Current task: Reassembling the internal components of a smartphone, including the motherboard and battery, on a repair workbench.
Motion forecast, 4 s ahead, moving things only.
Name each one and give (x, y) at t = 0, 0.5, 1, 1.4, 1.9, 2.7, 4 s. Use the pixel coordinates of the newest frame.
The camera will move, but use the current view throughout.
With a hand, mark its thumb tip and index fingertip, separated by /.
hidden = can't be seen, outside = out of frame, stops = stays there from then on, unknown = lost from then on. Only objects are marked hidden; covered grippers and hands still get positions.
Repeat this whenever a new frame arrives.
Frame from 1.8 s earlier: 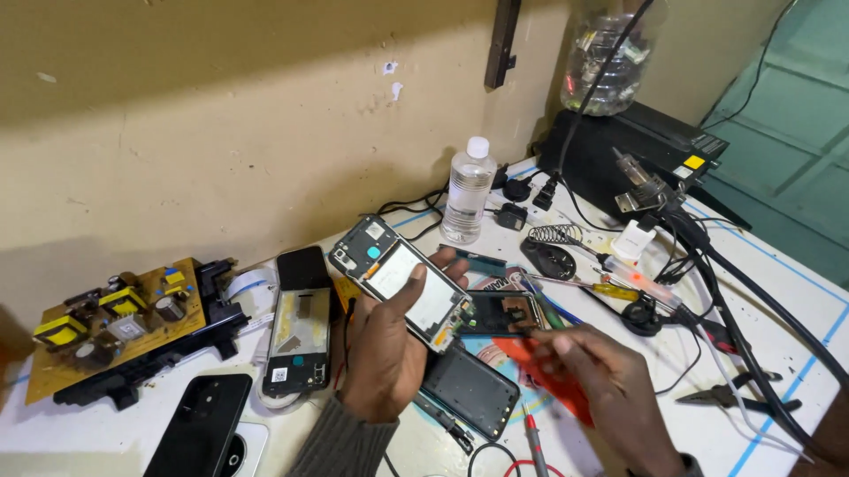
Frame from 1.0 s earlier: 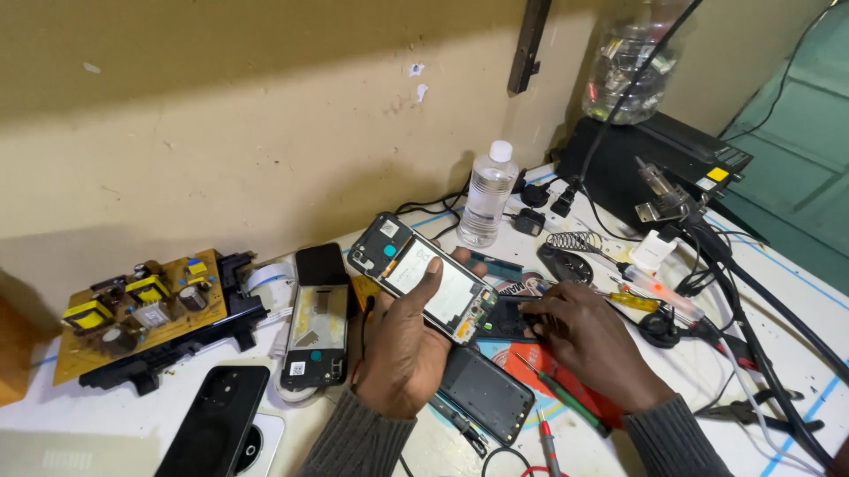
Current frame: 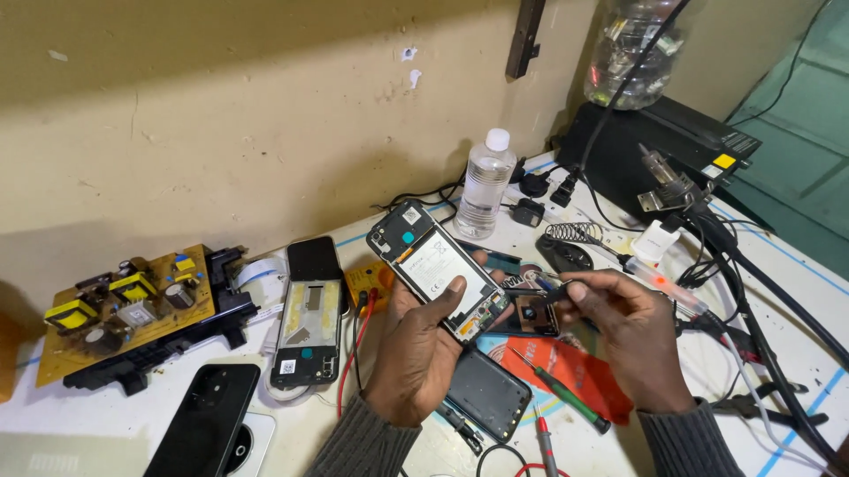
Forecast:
opened smartphone with white battery: (439, 270) (451, 275) (436, 265) (440, 273) (435, 273) (447, 281) (488, 358)
small black plastic phone cover piece: (553, 294) (513, 326) (515, 324) (518, 324) (514, 306) (507, 315) (527, 300)
left hand: (465, 284)/(446, 241) (480, 289)/(464, 244) (466, 280)/(448, 232) (471, 283)/(453, 239) (470, 284)/(461, 243) (480, 290)/(474, 254) (478, 306)/(515, 321)
right hand: (570, 294)/(563, 279) (533, 332)/(538, 317) (545, 344)/(564, 342) (540, 325)/(544, 295) (518, 332)/(534, 323) (504, 330)/(520, 314) (548, 309)/(542, 290)

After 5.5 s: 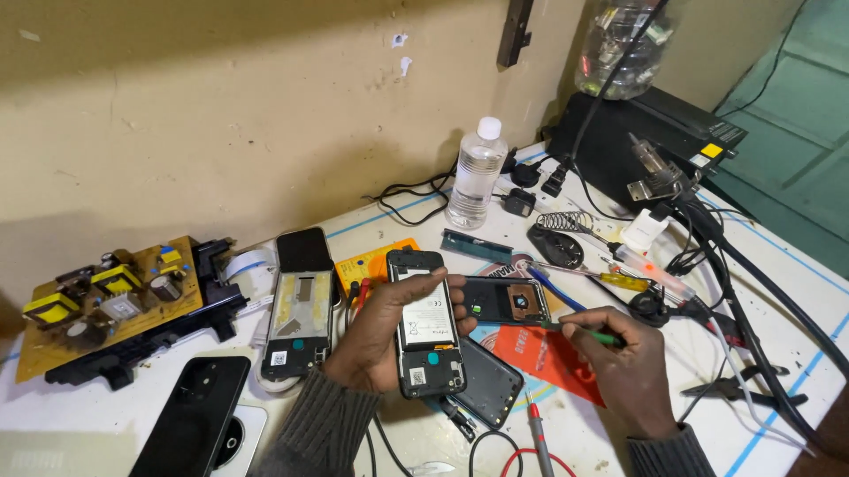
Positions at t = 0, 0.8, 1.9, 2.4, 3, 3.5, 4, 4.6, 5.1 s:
opened smartphone with white battery: (426, 323) (454, 342) (465, 335) (465, 336) (465, 336) (463, 337) (463, 336) (475, 349) (480, 351)
green-handled screwdriver: (584, 333) (586, 335) (589, 341) (590, 343) (585, 346) (590, 345) (585, 348) (567, 317) (554, 317)
small black plastic phone cover piece: (415, 261) (436, 281) (450, 270) (449, 271) (449, 272) (447, 271) (447, 271) (477, 282) (485, 283)
left hand: (442, 273)/(462, 280) (487, 314)/(485, 300) (499, 312)/(499, 289) (499, 310)/(498, 290) (500, 309)/(498, 289) (497, 309)/(496, 289) (499, 308)/(496, 289) (483, 284)/(496, 263) (489, 283)/(506, 264)
right hand: (569, 325)/(561, 325) (567, 328)/(562, 323) (582, 335)/(575, 328) (576, 339)/(572, 329) (574, 340)/(570, 331) (576, 340)/(573, 332) (571, 340)/(571, 331) (570, 315)/(575, 307) (552, 315)/(558, 309)

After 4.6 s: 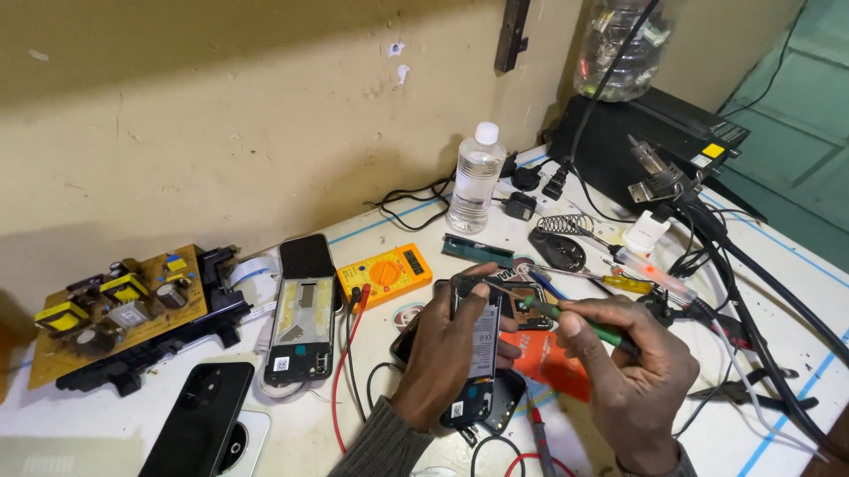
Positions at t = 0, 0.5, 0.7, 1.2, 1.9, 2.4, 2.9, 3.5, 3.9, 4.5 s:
opened smartphone with white battery: (475, 351) (480, 353) (479, 354) (478, 357) (476, 359) (477, 358) (408, 313) (461, 340) stops
green-handled screwdriver: (564, 318) (551, 318) (550, 319) (540, 274) (543, 273) (541, 275) (551, 327) (574, 322) (569, 329) (574, 331)
small black plastic phone cover piece: (476, 285) (484, 286) (483, 287) (484, 289) (480, 287) (479, 287) (388, 250) (440, 278) stops
left hand: (482, 286)/(496, 266) (487, 286)/(505, 267) (492, 288)/(508, 269) (483, 282)/(499, 261) (477, 279)/(493, 259) (473, 278)/(488, 259) (425, 255)/(438, 281) (497, 314)/(487, 290) (499, 308)/(491, 288) (498, 305)/(493, 284)
right hand: (569, 316)/(574, 308) (550, 317)/(557, 311) (549, 317)/(555, 310) (555, 291)/(570, 289) (544, 281)/(543, 270) (541, 290)/(526, 268) (554, 334)/(547, 324) (574, 330)/(571, 316) (572, 338)/(568, 321) (574, 340)/(573, 323)

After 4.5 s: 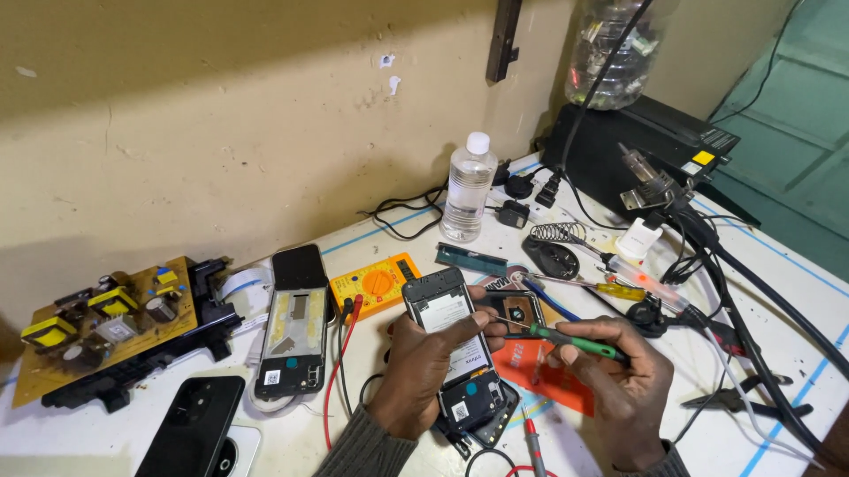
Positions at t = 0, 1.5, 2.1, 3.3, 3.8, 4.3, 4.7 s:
opened smartphone with white battery: (454, 348) (470, 359) (469, 365) (463, 368) (468, 372) (468, 372) (458, 359)
green-handled screwdriver: (566, 339) (539, 344) (539, 317) (527, 279) (511, 282) (501, 287) (501, 283)
small black plastic phone cover piece: (434, 284) (469, 300) (468, 299) (476, 297) (481, 299) (473, 297) (460, 287)
left hand: (490, 314)/(485, 292) (482, 295)/(495, 267) (478, 296)/(492, 269) (478, 325)/(514, 276) (489, 306)/(521, 319) (483, 296)/(521, 338) (482, 293)/(497, 264)
right hand: (567, 349)/(565, 332) (539, 349)/(543, 333) (545, 328)/(545, 308) (517, 294)/(539, 286) (503, 289)/(515, 282) (519, 299)/(507, 286) (508, 285)/(514, 275)

